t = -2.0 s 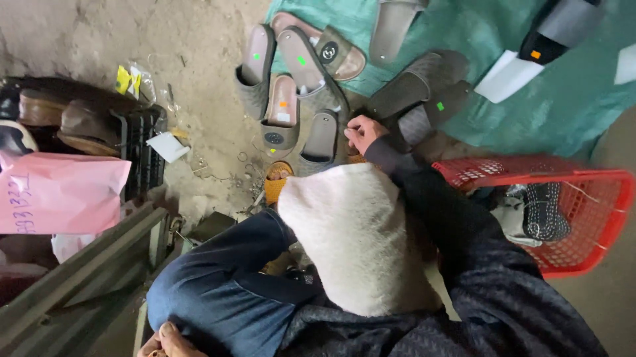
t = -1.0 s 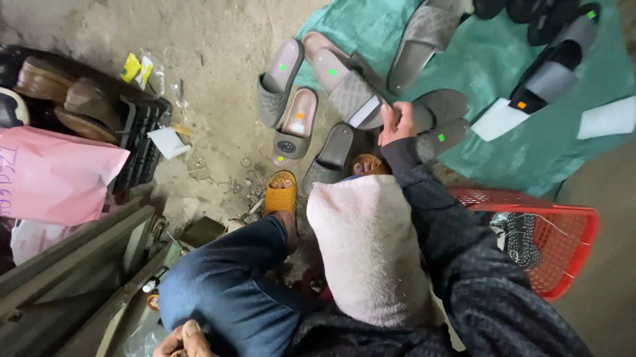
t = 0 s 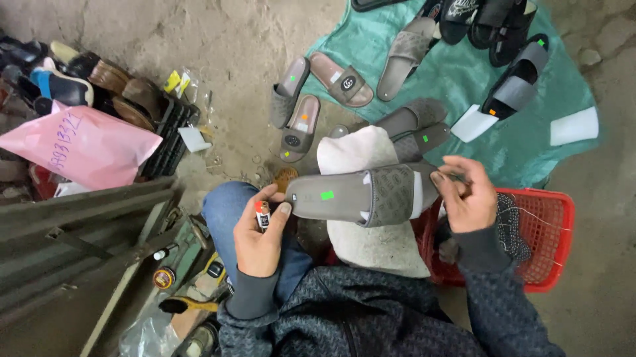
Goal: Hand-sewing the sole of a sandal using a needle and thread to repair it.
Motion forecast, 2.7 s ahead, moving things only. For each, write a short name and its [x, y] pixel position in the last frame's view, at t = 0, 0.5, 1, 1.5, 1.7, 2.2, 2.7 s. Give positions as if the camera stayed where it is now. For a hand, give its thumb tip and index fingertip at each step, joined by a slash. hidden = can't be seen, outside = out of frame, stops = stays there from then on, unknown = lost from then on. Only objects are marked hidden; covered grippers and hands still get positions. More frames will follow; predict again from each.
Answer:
grey slide sandal with green sticker: [363, 195] [352, 196] [359, 187] [388, 181] [383, 189] [404, 186] [421, 183]
white foam insert: [413, 194] [341, 199] [339, 193] [223, 168] [222, 186] [249, 192] [249, 192]
small red and white glue tube: [262, 214] [307, 206] [303, 198] [190, 198] [204, 203] [222, 227] [199, 242]
left hand: [285, 206]/[273, 186] [322, 205]/[327, 194] [323, 198]/[323, 173] [202, 188]/[191, 174] [208, 194]/[202, 194] [216, 224]/[220, 229] [196, 241]/[193, 245]
right hand: [436, 174]/[443, 161] [401, 205]/[394, 187] [395, 199]/[388, 183] [272, 124]/[287, 84] [216, 111]/[250, 37] unknown

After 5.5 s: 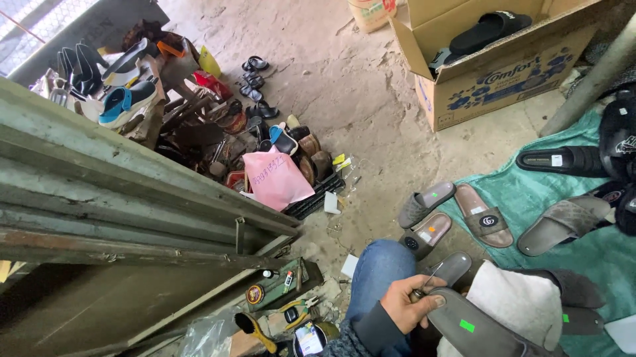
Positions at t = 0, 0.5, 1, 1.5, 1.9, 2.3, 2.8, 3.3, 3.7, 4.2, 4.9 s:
grey slide sandal with green sticker: [479, 331] [492, 332] [499, 332] outside outside outside outside outside [457, 351] [463, 356] [462, 350]
sewing awl: [422, 288] [417, 292] [416, 312] [431, 320] [484, 340] [495, 346] [502, 350] [489, 351] [388, 331] [406, 330] [426, 324]
left hand: [437, 299]/[441, 277] [415, 309]/[415, 293] [418, 322]/[424, 297] [422, 333]/[433, 314] [461, 352]/[479, 339] outside/[492, 345] outside/[499, 351] [459, 356]/[485, 350] [383, 335]/[395, 325] [398, 335]/[410, 325] [417, 329]/[428, 322]

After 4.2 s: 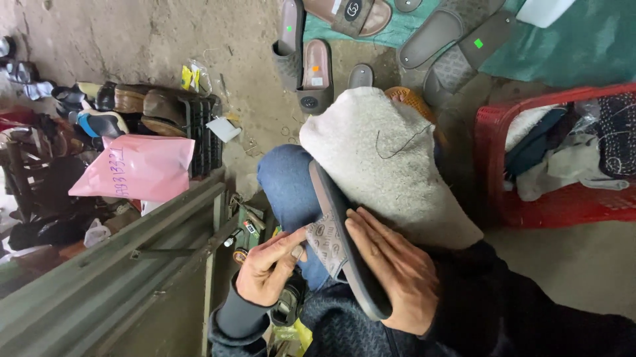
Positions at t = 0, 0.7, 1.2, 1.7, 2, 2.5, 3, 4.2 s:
grey slide sandal with green sticker: [343, 241] [345, 227] [350, 223] [352, 226] [350, 225] [348, 222] [341, 237] [353, 260]
sewing awl: [300, 243] [312, 221] [317, 215] [318, 217] [324, 207] [326, 207] [315, 224] [325, 236]
left hand: [291, 259]/[305, 229] [304, 238]/[315, 215] [312, 233]/[322, 206] [315, 227]/[325, 213] [319, 226]/[328, 209] [319, 227]/[321, 218] [308, 237]/[317, 219] [317, 232]/[319, 203]
right hand: [358, 271]/[348, 224] [361, 238]/[349, 215] [369, 234]/[356, 209] [370, 232]/[358, 210] [371, 231]/[359, 208] [367, 241]/[351, 217] [354, 283]/[346, 246] [367, 171]/[366, 173]

